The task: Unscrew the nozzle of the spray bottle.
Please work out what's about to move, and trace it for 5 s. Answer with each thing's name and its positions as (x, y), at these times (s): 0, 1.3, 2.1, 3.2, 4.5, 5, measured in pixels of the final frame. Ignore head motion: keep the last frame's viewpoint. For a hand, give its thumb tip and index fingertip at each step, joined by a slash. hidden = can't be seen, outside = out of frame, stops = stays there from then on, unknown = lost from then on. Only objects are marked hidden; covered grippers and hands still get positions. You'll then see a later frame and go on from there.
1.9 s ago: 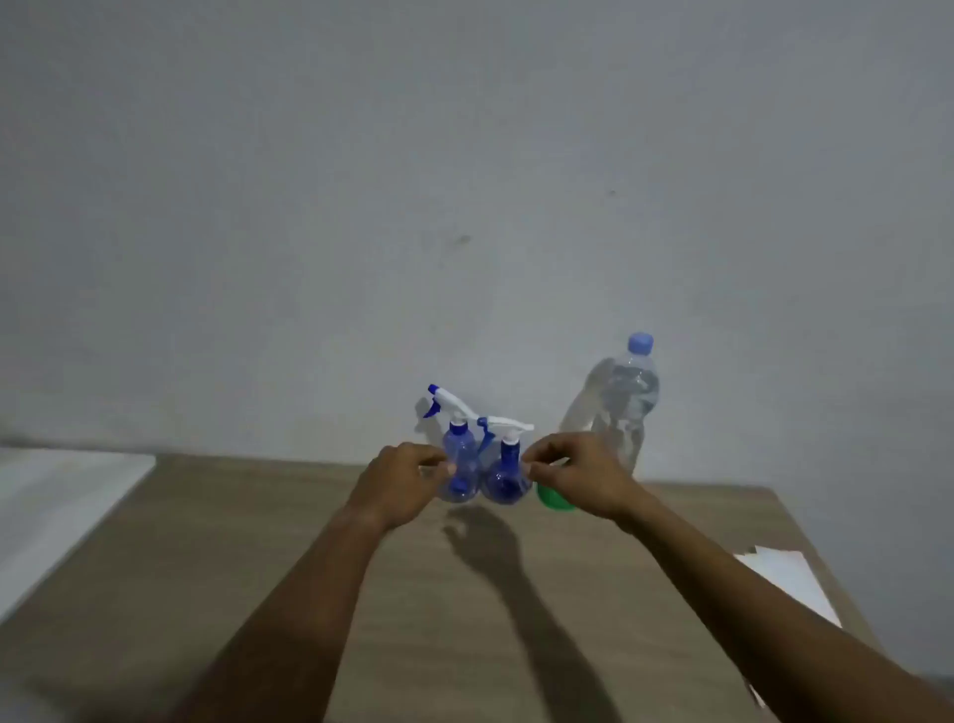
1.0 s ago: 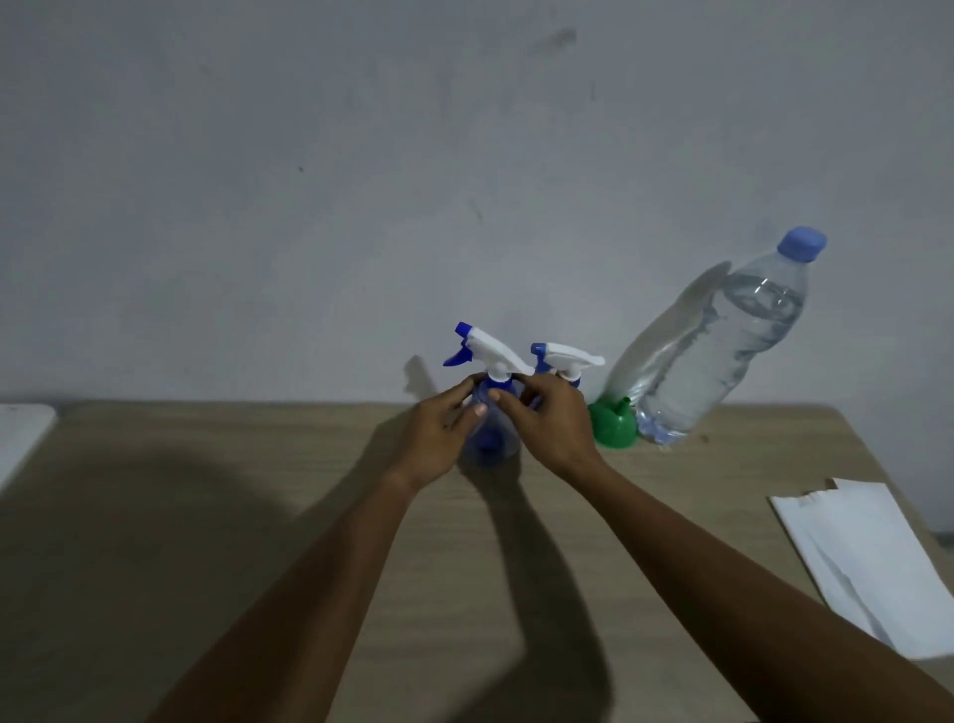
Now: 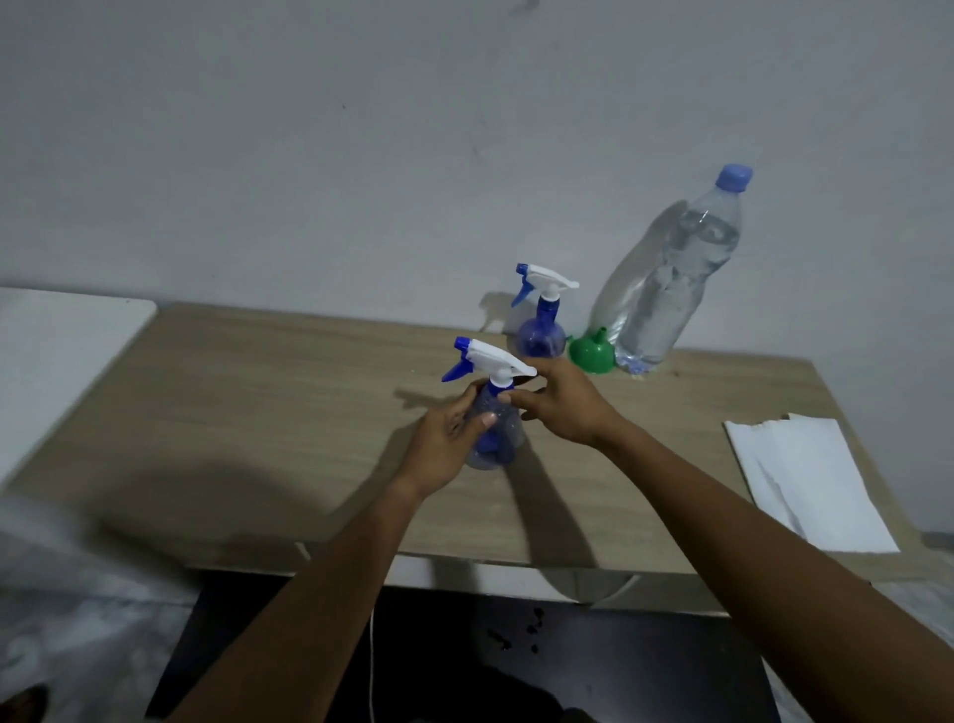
white and blue spray nozzle: (493, 361) (493, 362) (494, 359) (493, 358) (492, 356) (528, 230)
right hand: (501, 396)/(496, 379) (506, 390)/(498, 368) (501, 400)/(496, 365) (503, 390)/(500, 367) (501, 393)/(500, 371) (538, 290)/(534, 269)

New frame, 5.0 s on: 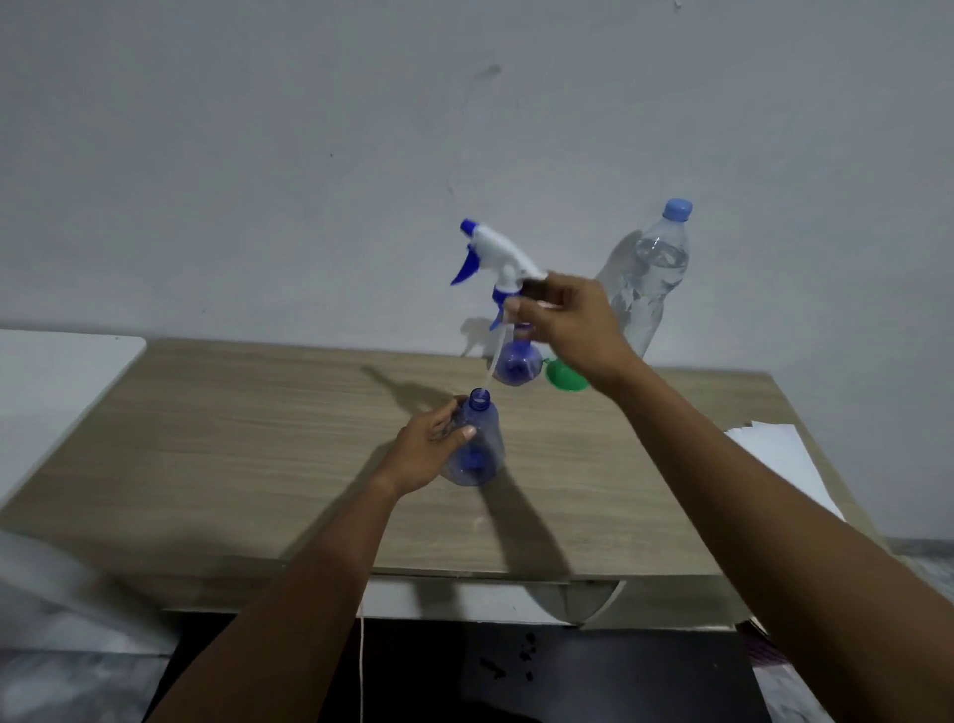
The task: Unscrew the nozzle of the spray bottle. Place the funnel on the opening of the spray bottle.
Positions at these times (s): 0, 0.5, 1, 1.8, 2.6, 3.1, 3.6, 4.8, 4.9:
translucent blue spray bottle: (475, 444) (489, 440) (494, 431) (529, 443) (518, 454) (510, 459) (508, 462) (516, 464) (518, 464)
white and blue spray nozzle: (499, 256) (506, 389) (474, 409) stops
green plastic funnel: (566, 376) (566, 376) (566, 376) (567, 366) (567, 365) (555, 373) (519, 372) (510, 393) (511, 393)
left hand: (470, 434)/(465, 401) (485, 439)/(472, 398) (490, 439)/(473, 397) (511, 456)/(506, 414) (508, 453)/(506, 418) (505, 450)/(502, 417) (497, 451)/(498, 423) (517, 447)/(511, 426) (518, 445)/(511, 429)
right hand: (510, 307)/(505, 289) (519, 407)/(522, 391) (499, 430)/(486, 417) (565, 359)/(576, 350) (569, 396)/(582, 393) (554, 406)/(556, 403) (516, 416)/(511, 398) (527, 435)/(525, 417) (533, 435)/(533, 415)

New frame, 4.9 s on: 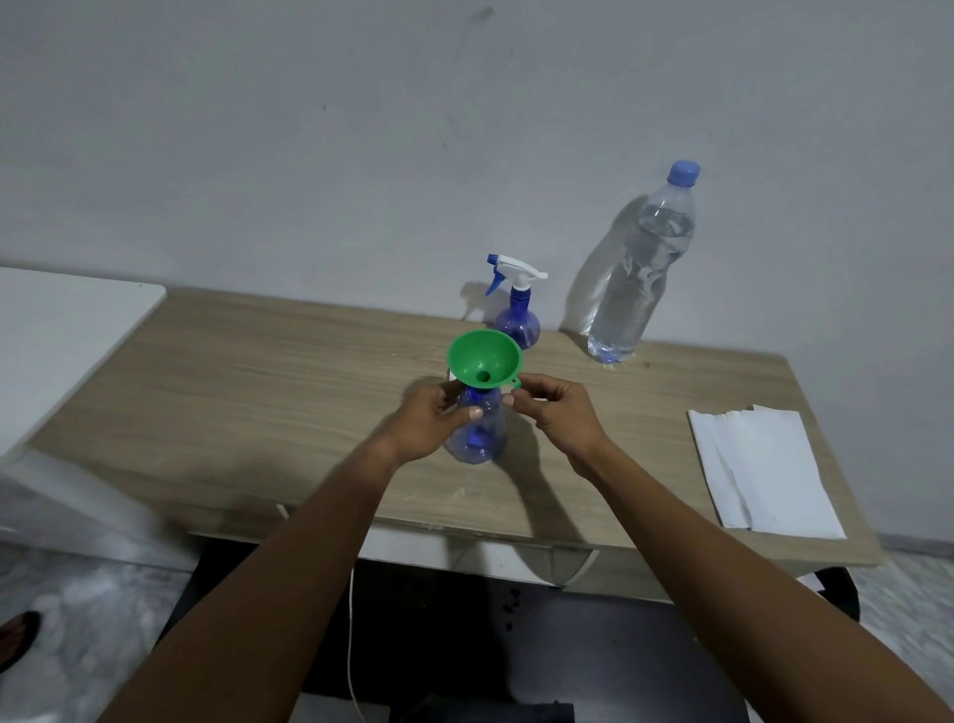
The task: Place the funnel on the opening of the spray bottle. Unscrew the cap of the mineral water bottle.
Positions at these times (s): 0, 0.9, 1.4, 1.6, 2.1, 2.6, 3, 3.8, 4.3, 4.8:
translucent blue spray bottle: (477, 429) (494, 438) stops
clear mineral water bottle: (642, 271) (642, 271) (641, 276) (648, 283) (666, 345) (640, 378) stops
light blue bottle cap: (683, 173) (683, 173) (686, 173) (700, 186) (737, 243) (709, 268) stops
left hand: (487, 411)/(487, 395) (628, 364)/(613, 351) (673, 241)/(647, 213) (679, 257)/(657, 229) (710, 317)/(701, 281) (685, 343)/(668, 290) (671, 336)/(657, 287) (679, 334)/(668, 286) stops
right hand: (507, 402)/(509, 383) (639, 330)/(641, 321) (676, 185)/(674, 175) (686, 200)/(688, 190) (714, 254)/(718, 244) (681, 285)/(694, 271) (679, 281)/(690, 272) (682, 278)/(697, 270) (692, 278)/(680, 270) (696, 274)/(680, 264)

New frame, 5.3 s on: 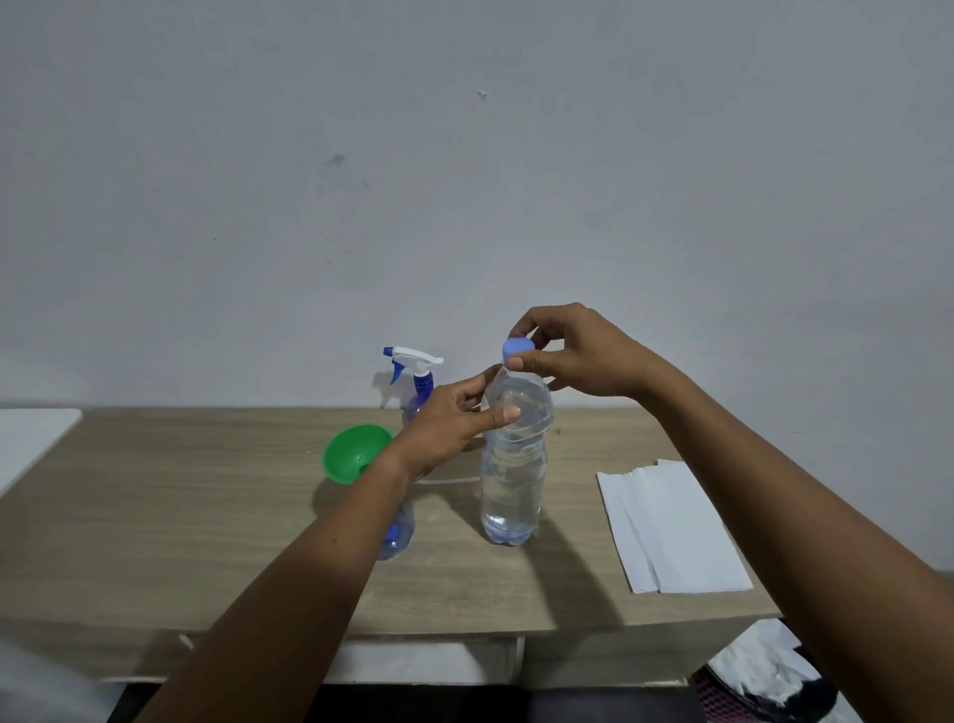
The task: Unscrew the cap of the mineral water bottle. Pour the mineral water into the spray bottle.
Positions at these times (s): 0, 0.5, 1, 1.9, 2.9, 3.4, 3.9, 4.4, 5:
translucent blue spray bottle: (396, 531) (396, 531) (396, 531) (396, 531) (396, 531) (382, 523) (380, 528) stops
clear mineral water bottle: (514, 452) (515, 452) (514, 451) (517, 447) (499, 452) (471, 473) (451, 500) (451, 517) (474, 534)
light blue bottle cap: (517, 349) (520, 346) (544, 326) (558, 549) (445, 570) stops
left hand: (518, 406)/(512, 362) (516, 407)/(515, 366) (517, 409)/(515, 365) (521, 414)/(507, 374) (369, 548)/(345, 559) (383, 512)/(374, 487) (373, 510)/(375, 486) stops
right hand: (507, 358)/(513, 348) (502, 359)/(511, 350) (530, 331)/(528, 324) (538, 556)/(554, 538) (465, 456)/(523, 410) (439, 478)/(493, 430) (421, 505)/(466, 444) (418, 507)/(435, 439) (431, 527)/(440, 460)

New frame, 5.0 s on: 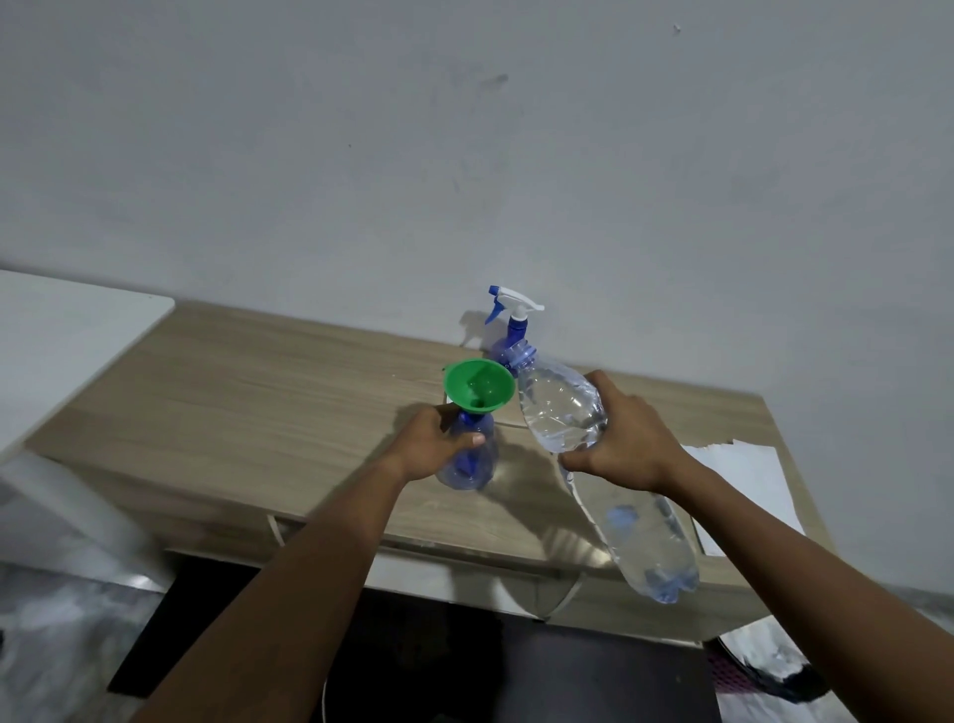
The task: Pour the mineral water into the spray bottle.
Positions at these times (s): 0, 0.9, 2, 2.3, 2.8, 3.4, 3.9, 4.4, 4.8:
clear mineral water bottle: (602, 471) (618, 480) (626, 480) stops

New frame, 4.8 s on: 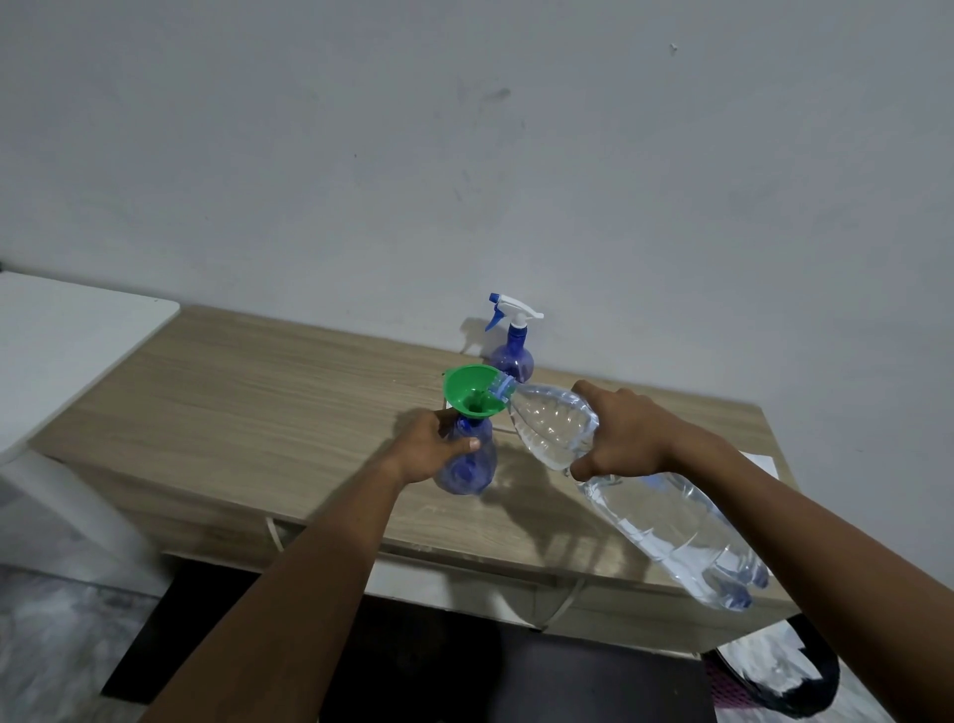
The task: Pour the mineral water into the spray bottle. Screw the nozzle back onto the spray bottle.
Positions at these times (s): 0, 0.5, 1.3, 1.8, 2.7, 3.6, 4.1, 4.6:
translucent blue spray bottle: (467, 459) (468, 459) (467, 459) (467, 459) (467, 461) (457, 466) (442, 470) (430, 457)
green plastic funnel: (475, 392) (475, 392) (475, 392) (475, 392) (475, 392) (475, 392) (450, 398) (442, 384)
clear mineral water bottle: (628, 486) (629, 486) (628, 485) (627, 485) (582, 395) (599, 394) stops
left hand: (477, 445)/(474, 425) (480, 445)/(474, 425) (479, 445)/(473, 423) (479, 444)/(473, 423) (479, 447)/(473, 425) (460, 450)/(463, 427) (446, 451)/(457, 429) (440, 438)/(449, 412)
right hand: (570, 472)/(575, 415) (570, 471)/(573, 415) (571, 471)/(573, 415) (570, 470)/(574, 414) (558, 389)/(604, 343) (499, 442)/(516, 423) (431, 433)/(474, 378) (439, 420)/(470, 371)

